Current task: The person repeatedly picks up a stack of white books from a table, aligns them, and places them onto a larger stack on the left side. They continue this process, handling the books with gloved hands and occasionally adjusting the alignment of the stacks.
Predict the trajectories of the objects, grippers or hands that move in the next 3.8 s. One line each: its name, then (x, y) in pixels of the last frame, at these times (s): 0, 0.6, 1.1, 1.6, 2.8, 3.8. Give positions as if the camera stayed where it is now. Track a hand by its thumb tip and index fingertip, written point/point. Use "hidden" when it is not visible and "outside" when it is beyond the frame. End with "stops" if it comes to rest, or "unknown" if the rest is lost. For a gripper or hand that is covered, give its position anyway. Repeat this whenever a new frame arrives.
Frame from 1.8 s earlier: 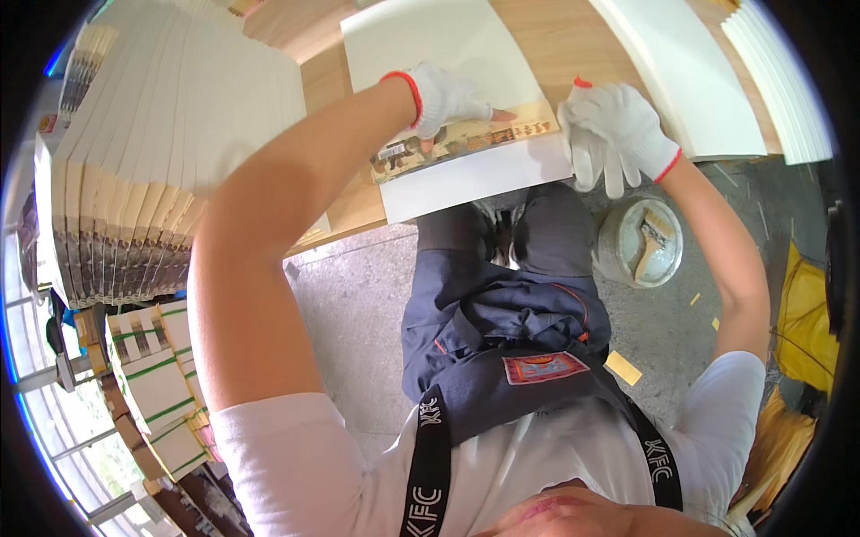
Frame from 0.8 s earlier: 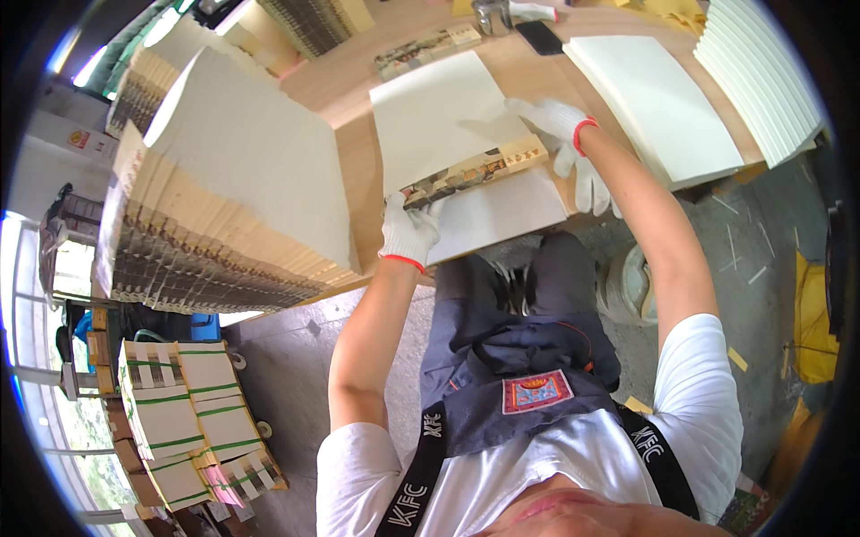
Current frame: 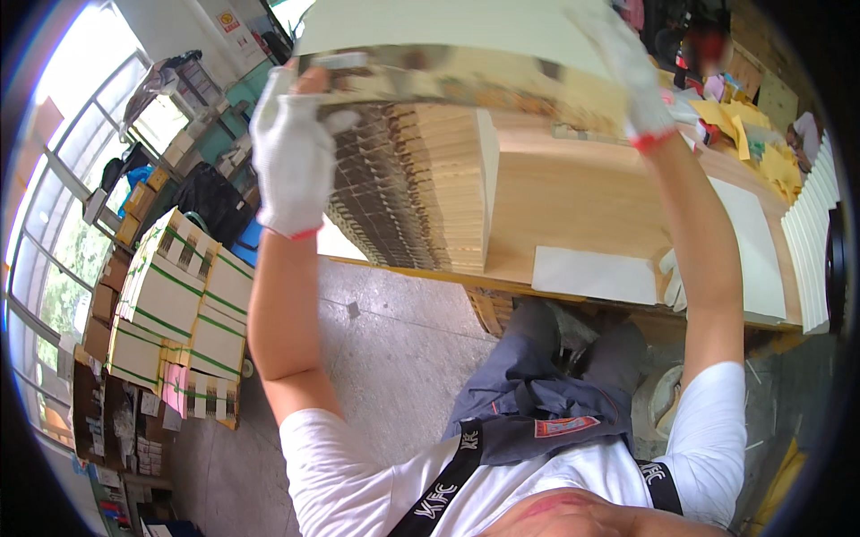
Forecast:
white book with printed spine: (457, 34) (376, 40) (428, 32) stops
white book with printed spine: (755, 248) (755, 248) (755, 248) (755, 248) (727, 233) (598, 218)
left hand: (307, 73)/(314, 51) (274, 104)/(284, 111) (461, 153)/(432, 102) (716, 255)/(717, 279) (676, 186)/(678, 190) (539, 285)/(522, 249)
right hand: (596, 34)/(574, 15) (449, 30)/(465, 44) (563, 177)/(573, 173) (681, 329)/(681, 326) (772, 269)/(755, 274) (649, 285)/(667, 257)

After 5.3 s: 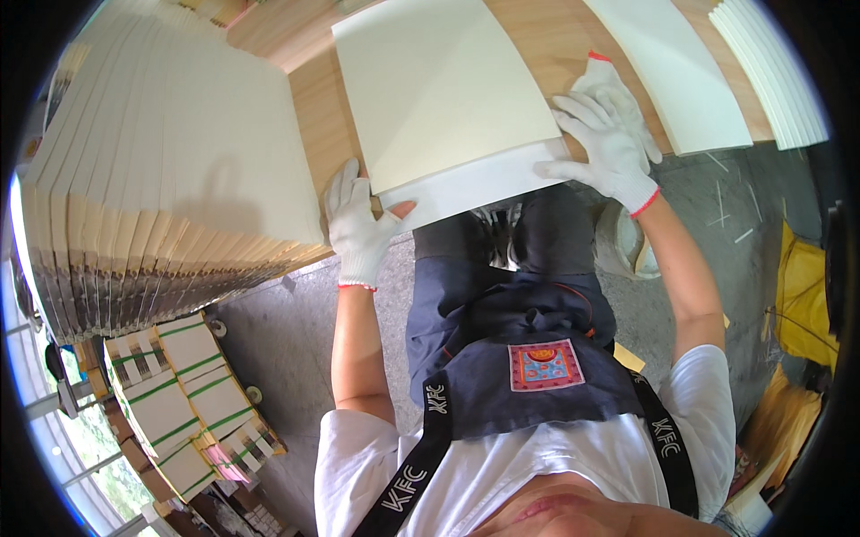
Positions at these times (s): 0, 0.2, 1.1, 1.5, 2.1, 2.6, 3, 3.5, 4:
left hand: (409, 205)/(365, 168) (412, 204)/(366, 167) (410, 204)/(365, 168) (414, 202)/(368, 163) (409, 200)/(365, 169) (406, 200)/(364, 169) (460, 208)/(452, 169) (448, 196)/(447, 180) (436, 173)/(426, 170)
right hand: (548, 168)/(562, 113) (548, 166)/(563, 110) (546, 167)/(558, 104) (547, 166)/(557, 101) (545, 165)/(560, 101) (544, 163)/(557, 99) (559, 142)/(564, 94) (561, 140)/(562, 100) (572, 125)/(564, 100)

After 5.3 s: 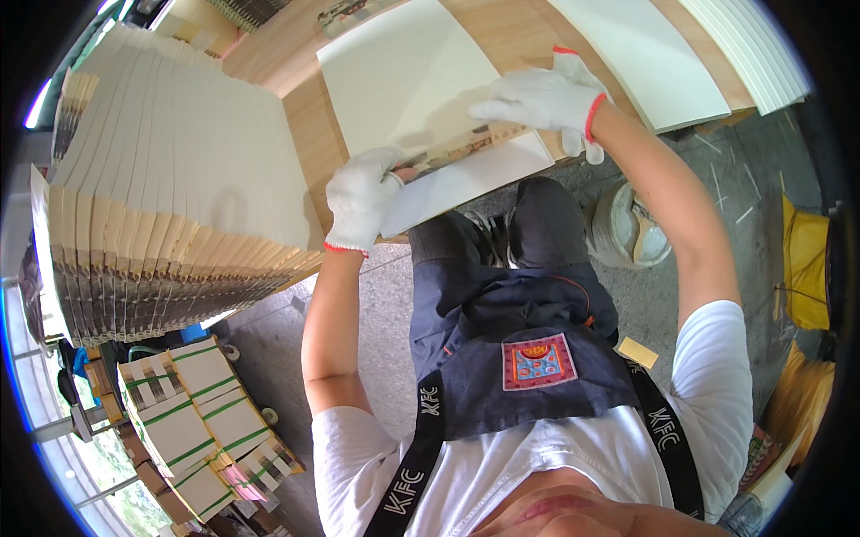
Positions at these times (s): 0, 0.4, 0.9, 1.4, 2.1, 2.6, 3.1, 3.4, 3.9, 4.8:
left hand: (408, 172)/(396, 166) (397, 164)/(383, 167) (396, 186)/(388, 183) (387, 214)/(357, 198) (390, 215)/(362, 209) (391, 212)/(360, 195) (428, 222)/(410, 174) (422, 206)/(420, 167) (404, 177)/(400, 172) (406, 162)/(414, 104)
right hand: (478, 114)/(493, 109) (485, 123)/(495, 99) (510, 147)/(512, 130) (516, 157)/(532, 113) (517, 161)/(534, 118) (519, 160)/(535, 115) (519, 158)/(535, 112) (530, 145)/(541, 108) (491, 153)/(536, 133) (487, 124)/(503, 112)

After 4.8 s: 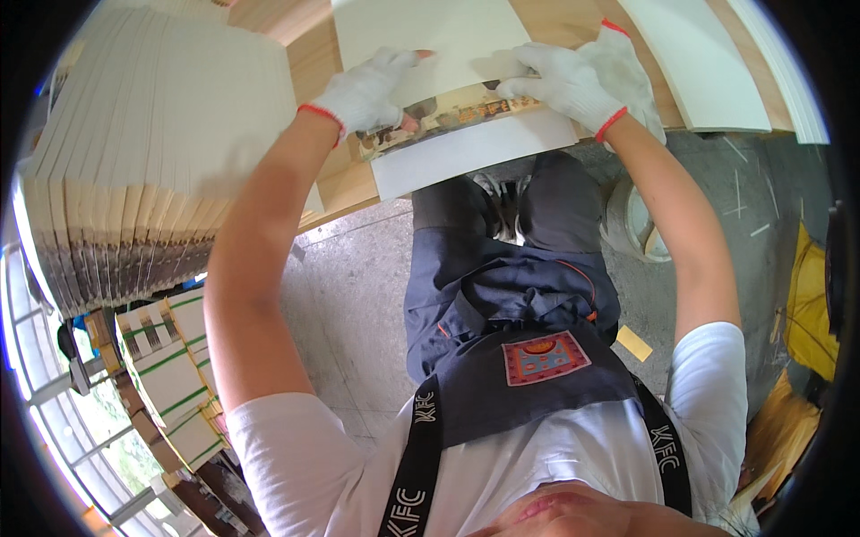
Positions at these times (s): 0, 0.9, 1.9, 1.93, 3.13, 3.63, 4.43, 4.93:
white book with printed spine: (437, 56) (431, 53) (439, 52) (435, 56) (415, 37) (352, 24) (60, 152) hidden
loose white glove with red cuff: (623, 74) (584, 103) (461, 158) (497, 152) (617, 67) stops
left hand: (409, 121)/(422, 60) (394, 118)/(478, 100) (453, 122)/(493, 73) (443, 119)/(495, 80) (365, 114)/(366, 108) (285, 104)/(295, 92) (56, 277)/(71, 267) unknown
right hand: (503, 89)/(521, 77) (599, 94)/(578, 73) (455, 142)/(446, 128) (490, 127)/(479, 114) (516, 36)/(521, 36) outside (89, 55)/(109, 46) (120, 43)/(129, 36)

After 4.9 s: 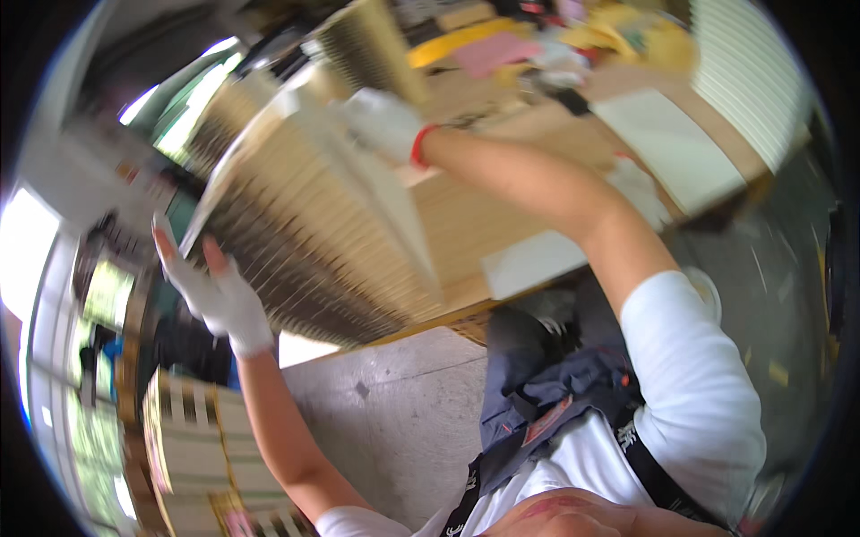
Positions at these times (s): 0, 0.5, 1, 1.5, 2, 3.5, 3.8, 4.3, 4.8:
white book with printed spine: (669, 145) (669, 145) (677, 154) (676, 135) (560, 185) (517, 204) stops
left hand: (219, 231)/(170, 218) (636, 186)/(636, 194) (650, 172)/(655, 180) (622, 118)/(629, 126) (473, 207)/(477, 205) (493, 294)/(464, 276) (493, 294)/(464, 276) (490, 295)/(463, 273) (497, 288)/(474, 270)
right hand: (342, 122)/(340, 122) (597, 286)/(593, 290) (647, 263)/(638, 269) (729, 161)/(709, 165) (616, 172)/(611, 185) (586, 250)/(592, 210) (585, 250)/(592, 210) (584, 250)/(592, 210) (587, 242)/(594, 208)

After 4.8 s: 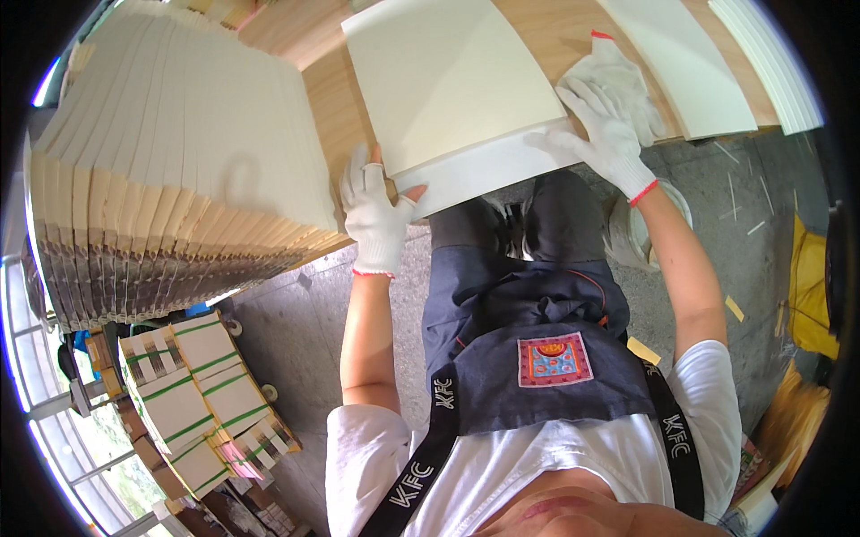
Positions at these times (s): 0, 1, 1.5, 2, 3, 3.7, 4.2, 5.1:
white book with printed spine: (450, 81) (450, 67) (447, 63) (441, 76) (441, 78) (477, 70) (443, 69) (442, 56)
loose white glove with red cuff: (615, 81) (615, 81) (615, 81) (615, 81) (547, 140) (439, 182) (579, 130) (607, 57)
left hand: (423, 188)/(390, 165) (439, 183)/(454, 144) (432, 141)/(410, 142) (422, 146)/(412, 113) (451, 138)/(489, 108) (479, 129)/(499, 103) (426, 131)/(512, 113) (396, 136)/(404, 133)
right hand: (551, 134)/(565, 89) (529, 114)/(535, 98) (520, 111)/(536, 104) (510, 107)/(525, 97) (546, 127)/(524, 110) (425, 176)/(421, 169) (582, 110)/(572, 100) (561, 82)/(532, 71)

